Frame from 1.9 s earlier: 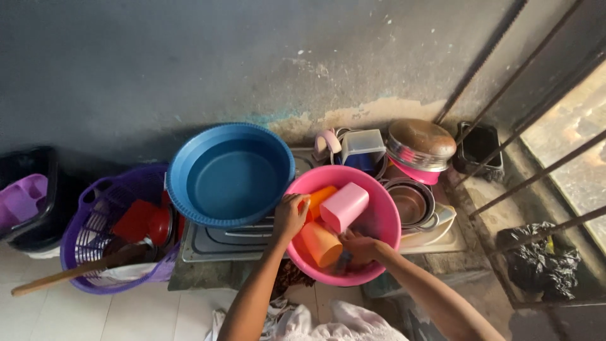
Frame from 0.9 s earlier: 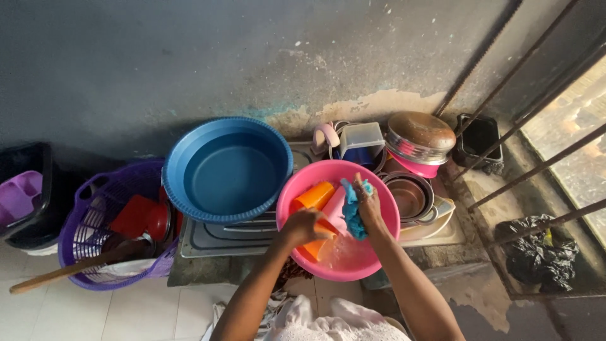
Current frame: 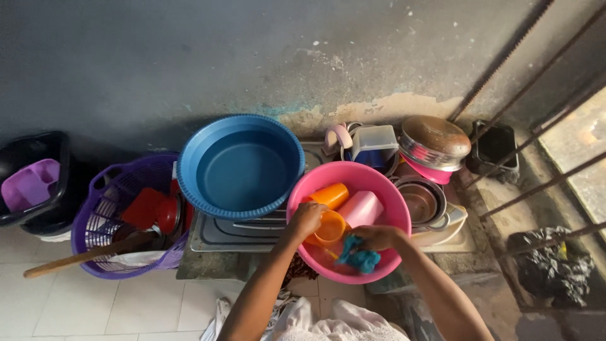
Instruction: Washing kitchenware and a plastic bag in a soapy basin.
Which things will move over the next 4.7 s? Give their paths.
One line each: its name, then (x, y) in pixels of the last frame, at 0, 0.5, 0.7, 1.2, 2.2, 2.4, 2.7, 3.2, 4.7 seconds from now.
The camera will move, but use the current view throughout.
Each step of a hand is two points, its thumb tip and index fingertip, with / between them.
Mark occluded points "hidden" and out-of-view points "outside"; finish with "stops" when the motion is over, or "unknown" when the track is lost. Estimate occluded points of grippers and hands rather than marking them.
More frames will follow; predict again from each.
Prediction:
light orange plastic mug: (329, 228) (331, 231) (333, 242) (339, 254) (334, 237) (339, 232) (336, 235) (339, 228) (313, 226)
blue mesh sponge: (358, 255) (336, 233) (332, 247) (337, 260) (341, 235) (342, 229) hidden hidden hidden
left hand: (320, 214)/(328, 209) (324, 229)/(335, 219) (334, 225)/(341, 220) (324, 247)/(342, 231) (329, 229)/(332, 226) (330, 232)/(331, 227) (327, 228)/(328, 226) (331, 235)/(327, 225) (308, 222)/(306, 222)
right hand: (353, 255)/(345, 243) (353, 240)/(336, 234) (340, 241)/(331, 240) (335, 254)/(334, 254) (330, 239)/(342, 235) (345, 242)/(332, 237) (329, 240)/(335, 240) (344, 235)/(341, 234) (315, 219)/(316, 220)

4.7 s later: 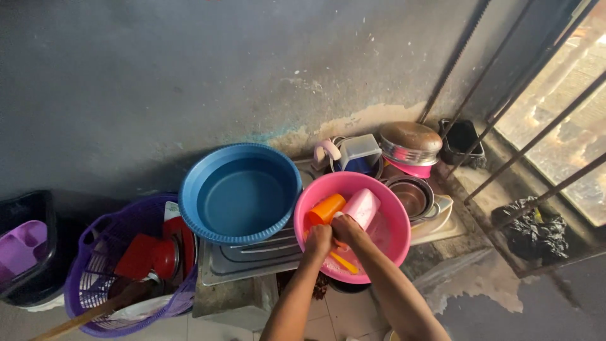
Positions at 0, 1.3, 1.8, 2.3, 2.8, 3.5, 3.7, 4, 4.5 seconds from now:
light orange plastic mug: (337, 240) (347, 241) (369, 224) (357, 219) (362, 227) (342, 230) (351, 219) (356, 216) (360, 224)
blue mesh sponge: hidden (344, 237) (385, 207) (371, 211) (388, 220) (369, 261) (374, 269) (381, 263) (367, 210)
left hand: (333, 237)/(330, 237) (337, 244)/(336, 239) (374, 217)/(363, 207) (363, 218)/(356, 217) (339, 218)/(344, 220) (339, 207)/(326, 217) (338, 205)/(330, 218) (346, 211)/(345, 225) (354, 219)/(358, 235)
right hand: (336, 234)/(337, 235) (343, 236)/(344, 235) (400, 193)/(383, 193) (372, 193)/(373, 187) (380, 198)/(364, 194) (367, 254)/(363, 237) (379, 281)/(365, 261) (372, 264)/(367, 252) (361, 188)/(367, 184)

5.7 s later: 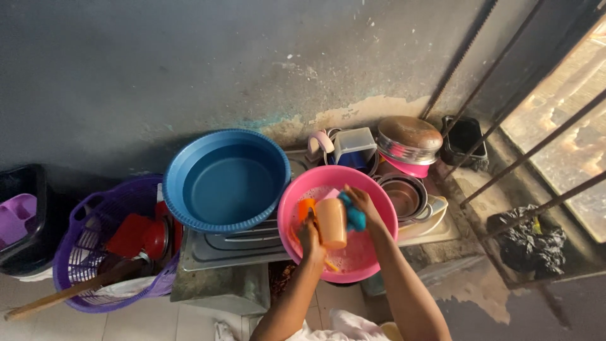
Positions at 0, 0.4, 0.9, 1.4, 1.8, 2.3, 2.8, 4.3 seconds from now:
light orange plastic mug: (331, 223) (317, 209) (325, 209) (343, 221) (340, 228) (336, 215) (327, 218) (328, 208)
blue mesh sponge: (353, 214) (338, 248) (347, 250) (340, 195) (329, 204) (355, 200) (342, 203) hidden
left hand: (308, 209)/(312, 217) (302, 199)/(300, 212) (312, 203)/(309, 219) (329, 209)/(332, 214) (321, 209)/(325, 217) (321, 203)/(320, 205) (323, 196)/(316, 193) (325, 189)/(316, 198)
right hand: (344, 190)/(341, 192) (346, 254)/(336, 248) (342, 256)/(335, 240) (337, 179)/(348, 167) (320, 196)/(329, 190) (347, 185)/(341, 188) (338, 188)/(343, 191) (320, 207)/(315, 205)

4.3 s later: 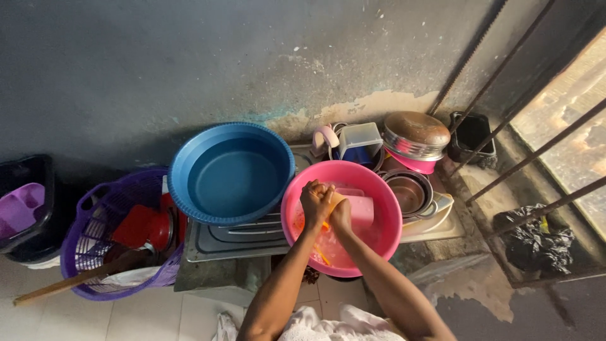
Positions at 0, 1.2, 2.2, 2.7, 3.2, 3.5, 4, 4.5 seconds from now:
light orange plastic mug: (334, 202) (334, 202) (341, 229) (341, 211) (340, 220) (329, 217) (337, 222) (341, 215)
blue mesh sponge: hidden (347, 182) (342, 194) (363, 200) (355, 209) (342, 199) (345, 217) (348, 233)
left hand: (331, 183)/(322, 192) (322, 175)/(324, 189) (339, 211)/(334, 211) (326, 202)/(326, 207) (349, 222)/(343, 219) (324, 193)/(317, 203) (346, 188)/(336, 205) (338, 206)/(333, 208)
right hand: (326, 200)/(321, 199) (346, 188)/(349, 179) (339, 192)/(351, 175) (366, 184)/(348, 181) (346, 194)/(352, 194) (358, 201)/(350, 194) (347, 236)/(340, 235) (347, 209)/(336, 209)

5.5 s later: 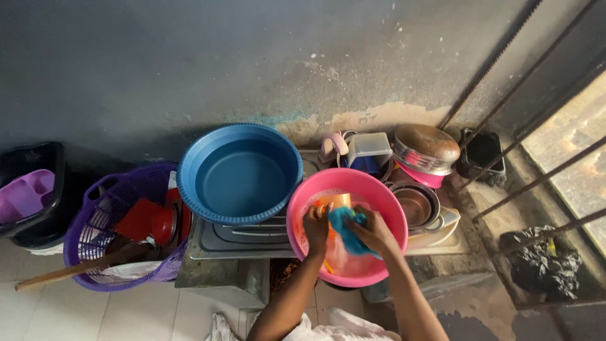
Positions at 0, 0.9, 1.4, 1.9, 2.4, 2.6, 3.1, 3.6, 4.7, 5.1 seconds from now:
light orange plastic mug: (338, 205) (346, 216) (343, 212) (339, 214) (334, 199) (337, 211) (341, 212) (340, 210) (355, 241) (356, 239)
blue mesh sponge: (349, 230) (371, 207) (365, 220) (349, 258) (339, 213) (354, 197) (360, 209) (348, 252) (364, 211) (353, 217)
left hand: (329, 205)/(323, 215) (331, 209)/(340, 205) (322, 208)/(328, 204) (317, 208)/(326, 200) (333, 214)/(334, 211) (339, 219)/(342, 223) (325, 208)/(325, 206) (323, 199)/(321, 194) (353, 231)/(349, 221) (347, 243)/(352, 238)
right hand: (344, 230)/(346, 218) (364, 185)/(351, 186) (373, 197)/(366, 201) (343, 256)/(342, 240) (340, 204)/(345, 196) (351, 191)/(353, 188) (359, 192)/(356, 194) (347, 250)/(345, 246) (365, 213)/(365, 193) (359, 230)/(354, 203)

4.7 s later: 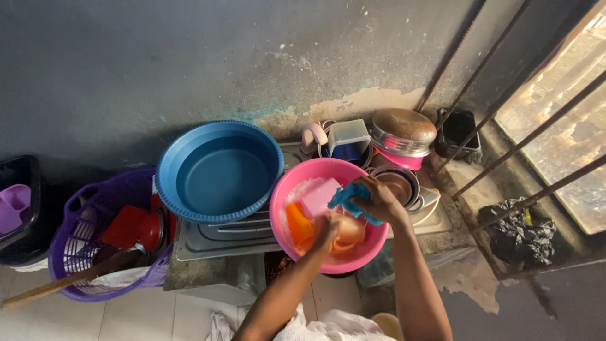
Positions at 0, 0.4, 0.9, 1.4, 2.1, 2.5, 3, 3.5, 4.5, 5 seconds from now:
light orange plastic mug: (347, 231) (348, 230) (336, 228) (336, 223) (340, 223) (345, 240) (346, 220) (332, 206) (337, 219) (327, 198)
blue mesh sponge: (354, 201) (343, 208) (348, 209) (340, 228) (338, 206) (337, 193) (365, 197) (352, 238) (352, 204) (341, 220)
left hand: (345, 222)/(341, 212) (339, 234)/(344, 229) (323, 223)/(326, 203) (327, 219)/(331, 215) (339, 225)/(331, 219) (340, 213)/(335, 216) (326, 214)/(335, 209) (311, 202)/(309, 196) (315, 211)/(319, 202) (311, 200)/(310, 195)
right hand: (354, 203)/(354, 184) (350, 220)/(344, 194) (350, 228)/(342, 224) (351, 230)/(336, 223) (336, 228)/(342, 223) (333, 203)/(341, 193) (376, 188)/(369, 185) (346, 218)/(348, 209) (346, 179)/(341, 185) (357, 202)/(350, 194)

